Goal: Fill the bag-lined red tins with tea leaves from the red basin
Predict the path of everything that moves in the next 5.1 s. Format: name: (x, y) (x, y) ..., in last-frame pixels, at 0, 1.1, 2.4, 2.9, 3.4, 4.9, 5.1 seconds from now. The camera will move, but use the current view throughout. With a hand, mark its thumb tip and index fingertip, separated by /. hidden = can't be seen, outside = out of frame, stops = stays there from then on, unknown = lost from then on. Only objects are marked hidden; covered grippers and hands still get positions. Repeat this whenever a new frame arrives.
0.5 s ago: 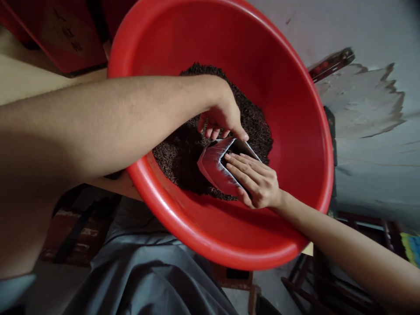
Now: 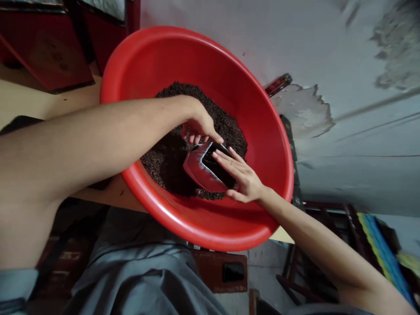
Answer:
bag-lined red tin: (207, 168) (220, 169) (211, 172) (211, 172) (205, 169) (213, 169) (213, 169)
left hand: (223, 143)/(205, 148) (225, 144)/(203, 147) (205, 134)/(189, 131) (206, 132)/(198, 130) (209, 130)/(211, 128) (189, 132)/(192, 108) (186, 134)/(185, 121)
right hand: (227, 193)/(215, 162) (218, 129)/(223, 123) (210, 156)/(209, 145) (221, 169)/(213, 151) (211, 193)/(206, 151) (231, 140)/(228, 135) (219, 147)/(210, 144)

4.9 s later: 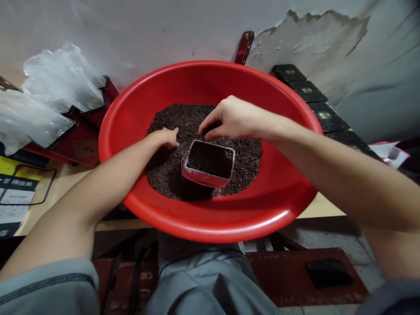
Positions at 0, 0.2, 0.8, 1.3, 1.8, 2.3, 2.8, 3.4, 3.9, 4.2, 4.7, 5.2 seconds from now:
bag-lined red tin: (208, 167) (208, 167) (208, 167) (208, 169) (204, 168) (205, 166) (206, 166) (205, 176) (205, 176) (205, 176) (203, 175) (207, 180)
left hand: (181, 146)/(176, 127) (179, 150)/(176, 139) (193, 141)/(194, 137) (208, 154)/(210, 147) (204, 146)/(197, 145) (205, 159)/(197, 141) (208, 131)/(200, 157) (166, 114)/(172, 100) (202, 144)/(190, 135) (173, 137)/(167, 140) (201, 162)/(197, 156) (205, 160)/(212, 159)
right hand: (201, 139)/(199, 135) (196, 149)/(187, 151) (212, 150)/(209, 154) (222, 151)/(218, 156) (216, 157)/(218, 146) (216, 166)/(217, 156) (226, 141)/(229, 160) (256, 134)/(246, 118) (244, 159)/(235, 154) (290, 124)/(268, 128) (198, 176)/(202, 135) (196, 159)/(195, 147)

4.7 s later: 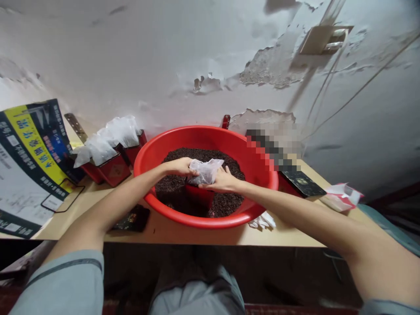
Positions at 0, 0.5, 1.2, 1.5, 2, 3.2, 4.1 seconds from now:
bag-lined red tin: (200, 192) (203, 196) (202, 196) (202, 194) (207, 197) (210, 203) (213, 196)
left hand: (199, 179)/(197, 176) (202, 178)/(206, 178) (192, 185)/(200, 164) (201, 183)/(202, 169) unknown
right hand: (196, 190)/(201, 166) (196, 181)/(196, 174) (195, 179)/(195, 173) (197, 181)/(198, 177) (198, 170)/(201, 172) (192, 193)/(195, 192) (213, 176)/(212, 175)

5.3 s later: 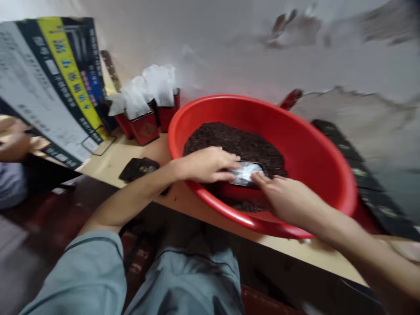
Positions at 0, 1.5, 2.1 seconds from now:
bag-lined red tin: (241, 186) (252, 190) (248, 194)
left hand: (230, 175)/(239, 170) (252, 194)/(267, 166) (266, 194)/(267, 163)
right hand: (269, 190)/(252, 175) (313, 197)/(303, 179) (269, 197)/(259, 188)

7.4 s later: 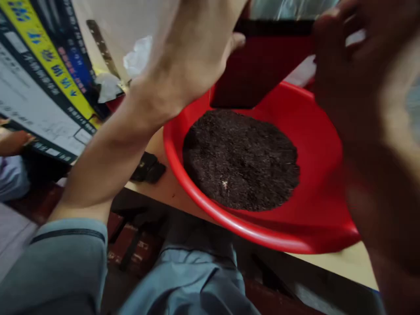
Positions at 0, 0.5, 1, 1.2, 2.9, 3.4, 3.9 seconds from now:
bag-lined red tin: (262, 60) (276, 127) (261, 188) (269, 194) (252, 183) (247, 182) (245, 182)
left hand: (241, 41)/(234, 19) (264, 114)/(262, 110) (239, 173)/(231, 172) (255, 169)/(251, 170) (229, 176)/(239, 169) (231, 193)/(231, 185) (213, 174)/(214, 175)

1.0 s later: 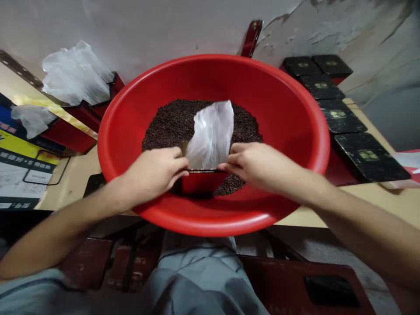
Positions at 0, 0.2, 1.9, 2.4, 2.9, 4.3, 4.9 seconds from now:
left hand: (183, 169)/(180, 170) (176, 166)/(182, 166) (180, 174)/(194, 162) (192, 188)/(196, 178) (174, 174)/(177, 175) (185, 144)/(186, 127) (194, 140)/(192, 141)
right hand: (220, 163)/(232, 170) (218, 163)/(224, 162) (226, 183)/(211, 156) unknown

